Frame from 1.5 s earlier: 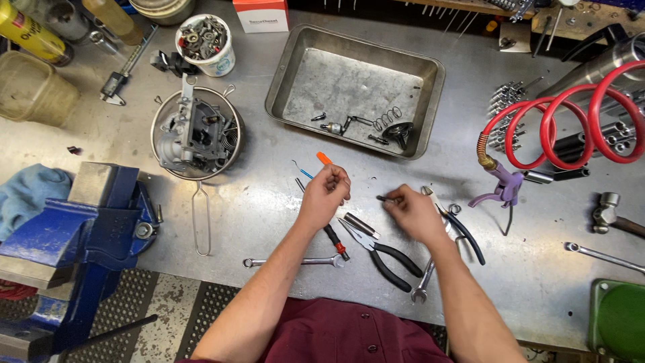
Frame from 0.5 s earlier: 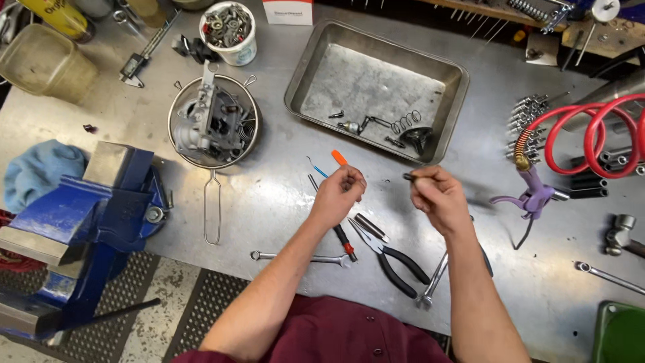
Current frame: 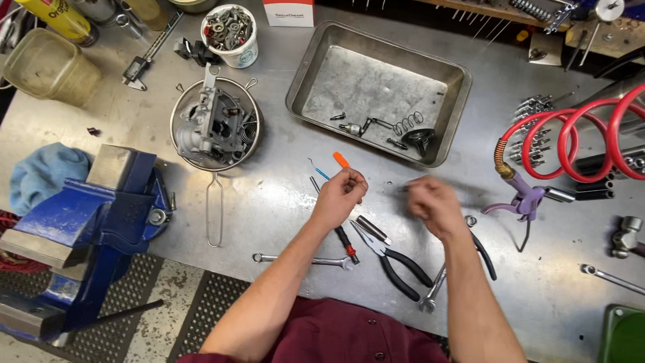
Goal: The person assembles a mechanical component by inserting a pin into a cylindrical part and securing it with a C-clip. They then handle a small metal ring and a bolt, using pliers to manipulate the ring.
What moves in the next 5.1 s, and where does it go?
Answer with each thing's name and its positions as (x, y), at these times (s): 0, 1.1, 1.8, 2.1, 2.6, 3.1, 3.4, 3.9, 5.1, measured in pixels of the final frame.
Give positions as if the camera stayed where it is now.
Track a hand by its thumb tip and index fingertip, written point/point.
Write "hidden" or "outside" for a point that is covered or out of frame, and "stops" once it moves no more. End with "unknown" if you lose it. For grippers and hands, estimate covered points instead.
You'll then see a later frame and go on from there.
small dark cylindrical metal part with pin: (403, 189) (395, 193) (405, 196) (401, 202) (368, 193) (372, 189) (395, 206) (401, 209) (405, 207)
needle-nose pliers with black handles: (388, 258) (388, 258) (388, 258) (388, 258) (390, 258) (430, 256) (423, 232) (418, 222) (424, 223)
left hand: (363, 187)/(364, 186) (386, 196)/(387, 193) (382, 204)/(380, 200) (404, 212)/(408, 191) (381, 197)/(383, 187) (379, 192)/(386, 182) (403, 211)/(406, 200) (409, 214)/(414, 202) (415, 213)/(414, 202)
right hand: (421, 182)/(417, 179) (403, 193)/(402, 182) (405, 201)/(401, 193) (406, 204)/(405, 194) (385, 284)/(400, 246) (430, 270)/(407, 254) (404, 265)/(413, 221) (407, 261)/(419, 217) (419, 262)/(426, 216)

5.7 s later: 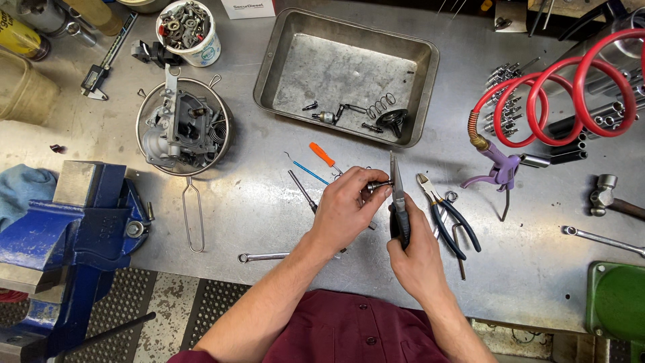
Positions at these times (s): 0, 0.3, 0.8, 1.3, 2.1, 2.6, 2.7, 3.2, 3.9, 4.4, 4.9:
small dark cylindrical metal part with pin: (377, 185) (376, 184) (376, 186) (368, 175) (365, 167) (359, 172) (355, 172) (346, 173) (334, 154) (355, 138) (369, 136)
needle-nose pliers with black handles: (398, 203) (398, 203) (403, 204) (418, 179) (399, 191) (390, 215) (386, 220) (388, 225) stops
left hand: (387, 189)/(385, 180) (387, 188)/(385, 178) (388, 187)/(387, 178) (374, 178)/(372, 171) (376, 164)/(378, 168) (366, 169)/(370, 172) (361, 170)/(367, 173) (362, 174)/(362, 163) (345, 158)/(351, 141) (356, 148)/(363, 124) (330, 141)/(348, 130)
right hand: (399, 241)/(404, 195) (400, 242)/(404, 195) (407, 238)/(405, 194) (416, 220)/(416, 179) (404, 228)/(404, 174) (393, 238)/(396, 201) (376, 233)/(393, 198) (390, 166)/(383, 147) (415, 75)/(410, 72) (370, 135)/(360, 128) (369, 140)/(369, 125)

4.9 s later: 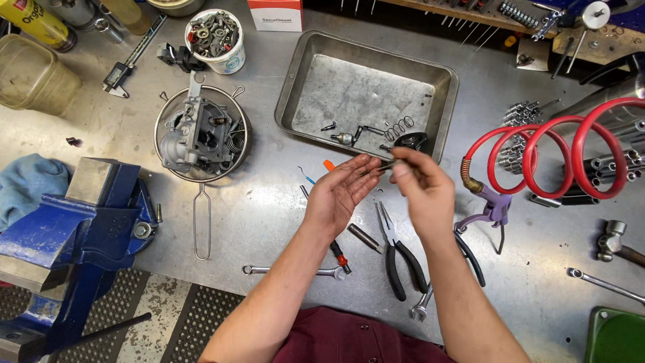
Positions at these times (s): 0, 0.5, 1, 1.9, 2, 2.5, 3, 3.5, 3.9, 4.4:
small dark cylindrical metal part with pin: (390, 166) (401, 162) (413, 182) (401, 178) (389, 177) (375, 184) (374, 191) (384, 185) (387, 182) (373, 181)
left hand: (349, 165)/(368, 155) (362, 157)/(364, 145) (404, 95)/(404, 87) (400, 180)/(406, 160) (392, 182)/(400, 165) (376, 185)/(385, 172) (358, 190)/(364, 179) (374, 188)/(377, 178) (379, 188)/(379, 174) (366, 186)/(366, 175)
right hand: (390, 170)/(391, 155) (410, 164)/(401, 153) (423, 183)/(412, 175) (403, 178)/(404, 161) (395, 181)/(395, 165) (385, 184)/(373, 170) (371, 199)/(368, 182) (384, 192)/(390, 180) (391, 190)/(398, 174) (377, 189)/(379, 173)

